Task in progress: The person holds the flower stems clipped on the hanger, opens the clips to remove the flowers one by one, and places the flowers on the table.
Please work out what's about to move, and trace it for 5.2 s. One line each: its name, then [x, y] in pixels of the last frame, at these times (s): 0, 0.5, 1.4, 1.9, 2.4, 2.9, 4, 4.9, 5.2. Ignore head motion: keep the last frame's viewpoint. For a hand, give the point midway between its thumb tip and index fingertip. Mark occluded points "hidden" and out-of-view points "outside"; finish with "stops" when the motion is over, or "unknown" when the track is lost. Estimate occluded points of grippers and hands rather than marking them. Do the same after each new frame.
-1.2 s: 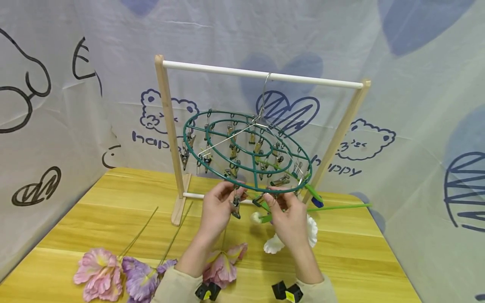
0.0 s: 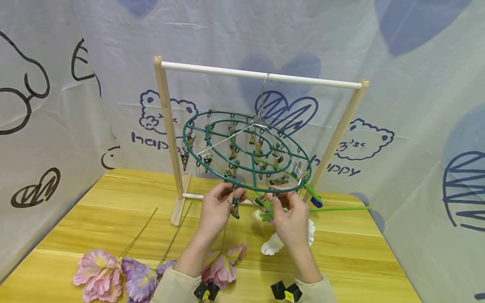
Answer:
white ruffled flower: [276, 241] [275, 238] [274, 235] [276, 237] [277, 243] [274, 260] [255, 292] [247, 288] [253, 283]
left hand: [241, 187] [238, 188] [235, 187] [232, 191] [230, 194] [235, 201] [245, 218] [244, 230] [243, 226]
right hand: [266, 189] [271, 187] [272, 186] [270, 189] [273, 191] [281, 192] [291, 191] stops

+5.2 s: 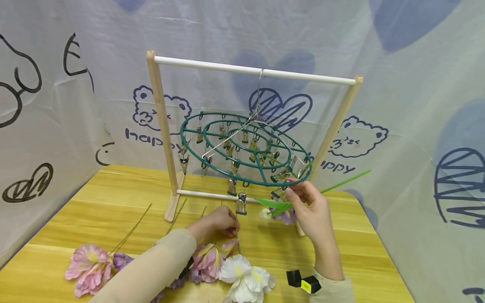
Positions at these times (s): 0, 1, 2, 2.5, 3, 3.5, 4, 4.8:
left hand: [237, 223] [236, 203] [258, 200] [272, 198] [279, 185] [285, 185] [287, 189] [285, 190]
right hand: [282, 188] [275, 186] [298, 195] [313, 208] [291, 208] [280, 207] [285, 207] [287, 207]

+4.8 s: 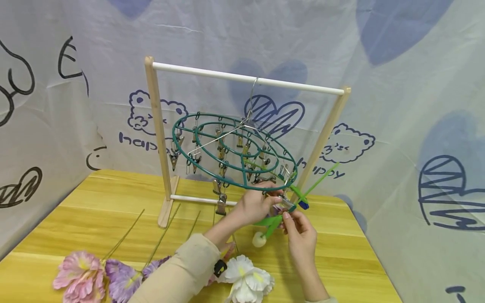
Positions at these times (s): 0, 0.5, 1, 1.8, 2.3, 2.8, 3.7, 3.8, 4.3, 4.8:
white tulip: [280, 219] [279, 218] [282, 219] [292, 221] [303, 229] [308, 242] [300, 266] [299, 267] [292, 272] [278, 267]
left hand: [279, 194] [278, 194] [275, 190] [271, 191] [269, 193] [265, 193] [262, 190] stops
right hand: [281, 210] [281, 210] [283, 209] [295, 209] [304, 214] [303, 223] [293, 246] [292, 248] [284, 253] [270, 251]

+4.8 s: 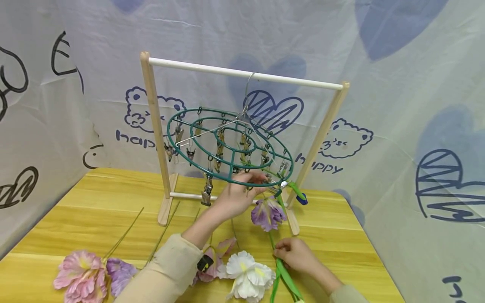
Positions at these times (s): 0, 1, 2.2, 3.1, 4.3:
white tulip: [278, 263] [277, 252] stops
left hand: [264, 184] [269, 187] [256, 185] [252, 178] [266, 176]
right hand: [270, 246] [269, 233] [285, 203] [271, 199] [268, 199]

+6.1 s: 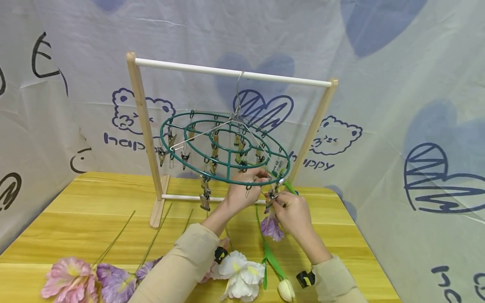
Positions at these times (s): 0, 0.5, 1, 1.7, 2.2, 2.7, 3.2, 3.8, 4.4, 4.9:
purple ruffled flower: [272, 226] [274, 228] [280, 231] [294, 236] [301, 238] [307, 242] [309, 249] [311, 262] [307, 266] [304, 267]
right hand: [268, 198] [267, 199] [269, 201] [282, 209] [291, 214] [294, 216] [295, 216] [292, 229] [288, 234] [284, 237]

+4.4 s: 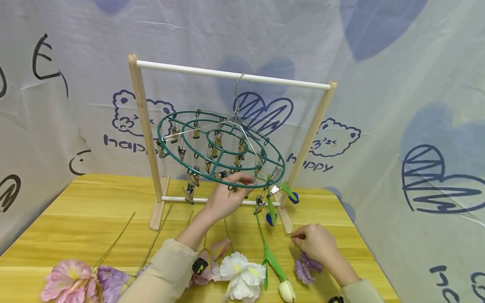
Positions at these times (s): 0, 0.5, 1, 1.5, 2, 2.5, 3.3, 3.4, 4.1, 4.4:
blue tulip: [271, 212] [271, 212] [271, 212] [271, 212] [271, 212] [271, 212] [271, 212] [271, 212] [280, 214] [290, 225]
left hand: [254, 183] [254, 183] [258, 181] [257, 182] [251, 183] [254, 183] [262, 188] [264, 188] [271, 185] [268, 185]
right hand: [288, 236] [283, 238] [285, 239] [289, 244] [284, 242] [287, 222] [281, 199] [279, 198] [280, 183] [281, 187]

